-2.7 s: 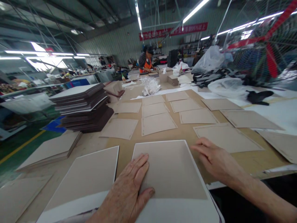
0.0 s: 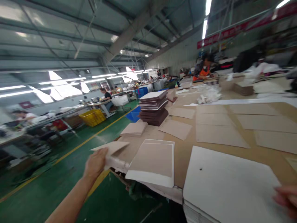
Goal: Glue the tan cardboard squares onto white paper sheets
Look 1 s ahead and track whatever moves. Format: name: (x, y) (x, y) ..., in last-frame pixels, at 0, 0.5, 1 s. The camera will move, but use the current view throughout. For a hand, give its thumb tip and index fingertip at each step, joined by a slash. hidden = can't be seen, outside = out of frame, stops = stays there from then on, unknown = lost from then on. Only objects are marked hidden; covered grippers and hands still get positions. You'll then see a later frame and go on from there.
tan cardboard square: (111, 147) (166, 134) (232, 139)
left hand: (104, 154)/(110, 152) (152, 150)/(152, 152) (210, 152)/(205, 158)

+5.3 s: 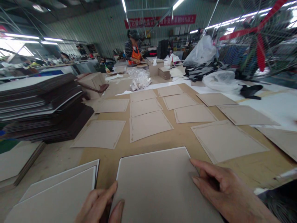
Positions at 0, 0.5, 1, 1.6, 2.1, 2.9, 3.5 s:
tan cardboard square: (158, 189) (161, 195) (162, 196) (165, 195) (166, 198) (166, 194) (164, 192)
right hand: (196, 176)/(187, 167) (194, 174)/(186, 164) (198, 176)/(183, 166) (184, 155)/(181, 146) (186, 153)/(182, 146) (189, 151)/(182, 144) (186, 146)/(182, 145)

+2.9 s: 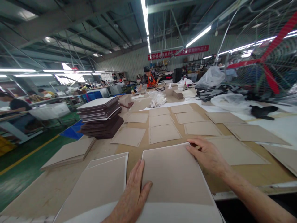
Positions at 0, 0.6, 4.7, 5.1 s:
tan cardboard square: (173, 172) (172, 173) (106, 191) (106, 191)
tan cardboard square: (129, 136) (129, 136) (131, 137) (129, 119)
left hand: (144, 182)/(142, 163) (145, 181)/(144, 163) (113, 134)/(112, 136) (123, 137)/(123, 139)

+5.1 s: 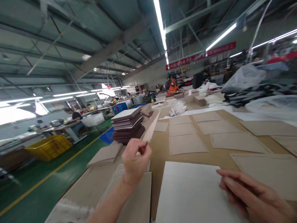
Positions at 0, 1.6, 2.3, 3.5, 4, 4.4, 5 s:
tan cardboard square: (151, 128) (235, 219) (209, 216) (195, 190) (195, 185) (195, 185) (192, 185)
right hand: (225, 174)/(216, 172) (280, 195)/(278, 194) (251, 196)/(249, 191) (224, 181)/(224, 176) unknown

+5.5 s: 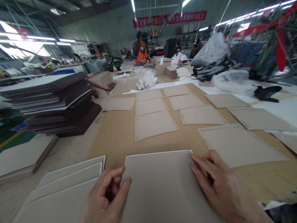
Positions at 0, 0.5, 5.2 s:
tan cardboard square: (161, 188) (171, 210) hidden
left hand: (128, 180)/(123, 170) (141, 210)/(145, 185) (108, 107)/(104, 109)
right hand: (196, 168)/(189, 160) (201, 174)/(184, 164) unknown

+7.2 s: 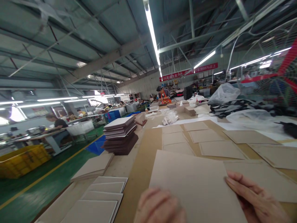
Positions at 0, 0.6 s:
tan cardboard square: (193, 186) outside
right hand: (227, 178)/(225, 176) (225, 208)/(222, 200)

